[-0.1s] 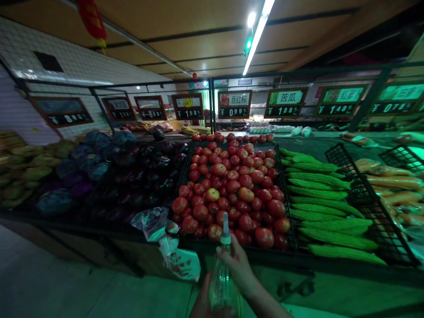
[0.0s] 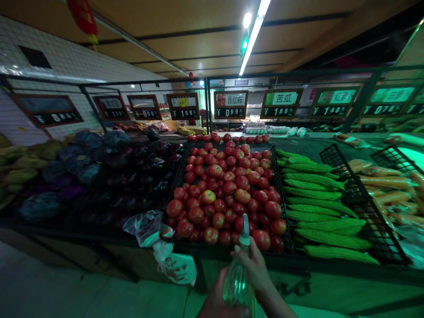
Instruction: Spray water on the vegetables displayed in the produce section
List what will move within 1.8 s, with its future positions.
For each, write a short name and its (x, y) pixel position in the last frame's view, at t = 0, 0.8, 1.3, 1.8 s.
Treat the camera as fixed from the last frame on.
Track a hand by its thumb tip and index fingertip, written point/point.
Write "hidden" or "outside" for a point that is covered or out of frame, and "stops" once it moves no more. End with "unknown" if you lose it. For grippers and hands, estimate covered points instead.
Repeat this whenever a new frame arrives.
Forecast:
clear spray bottle: (240, 277) (224, 238) (218, 217) (262, 207)
left hand: (243, 317)/(240, 268) (228, 255)/(221, 237) (222, 228)/(214, 219) (264, 220)/(265, 206)
right hand: (236, 246)/(238, 239) (212, 218)/(213, 212) (209, 200)/(209, 195) (263, 188)/(264, 188)

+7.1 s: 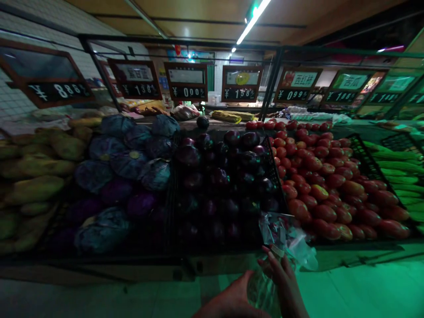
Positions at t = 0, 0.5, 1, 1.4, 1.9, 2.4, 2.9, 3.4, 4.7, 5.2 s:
clear spray bottle: (267, 283) (199, 281) (207, 266) (246, 255) (248, 242) (200, 237) (219, 223) (260, 216) (238, 203) (213, 206)
right hand: (270, 251)/(270, 246) (189, 260)/(191, 250) (195, 243)/(196, 236) (246, 224)/(245, 222) (247, 213)/(246, 213) (185, 221)/(188, 212) (212, 199)/(214, 197) (265, 192)/(265, 193) (245, 179)/(246, 180) (203, 185)/(206, 180)

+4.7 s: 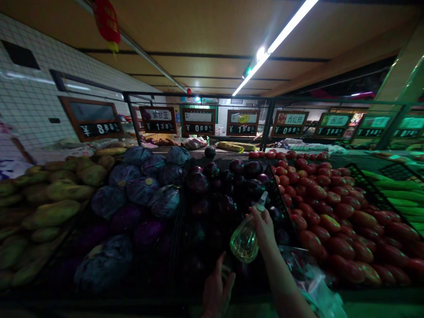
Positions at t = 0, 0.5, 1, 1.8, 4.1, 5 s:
clear spray bottle: (248, 231) (224, 234) (225, 218) (251, 270) (246, 270) (246, 271)
left hand: (231, 271)/(223, 254) (227, 269)/(214, 255) (222, 265)/(211, 251) (232, 272)/(232, 269) (231, 295)/(235, 269) (233, 293)/(235, 269)
right hand: (253, 206)/(254, 207) (215, 211)/(216, 207) (220, 196)/(222, 196) (244, 246)/(249, 236) (241, 252)/(249, 238) (241, 253)/(249, 238)

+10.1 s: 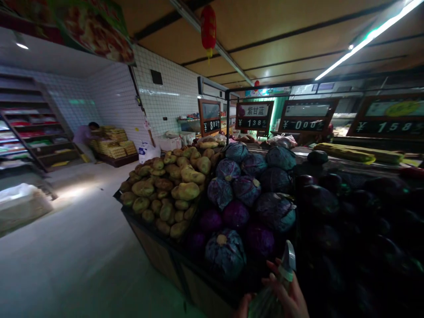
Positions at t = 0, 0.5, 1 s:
clear spray bottle: (273, 292) (222, 249) (213, 238)
right hand: (273, 273)/(276, 263) (219, 234)/(224, 230) (213, 211)/(219, 212)

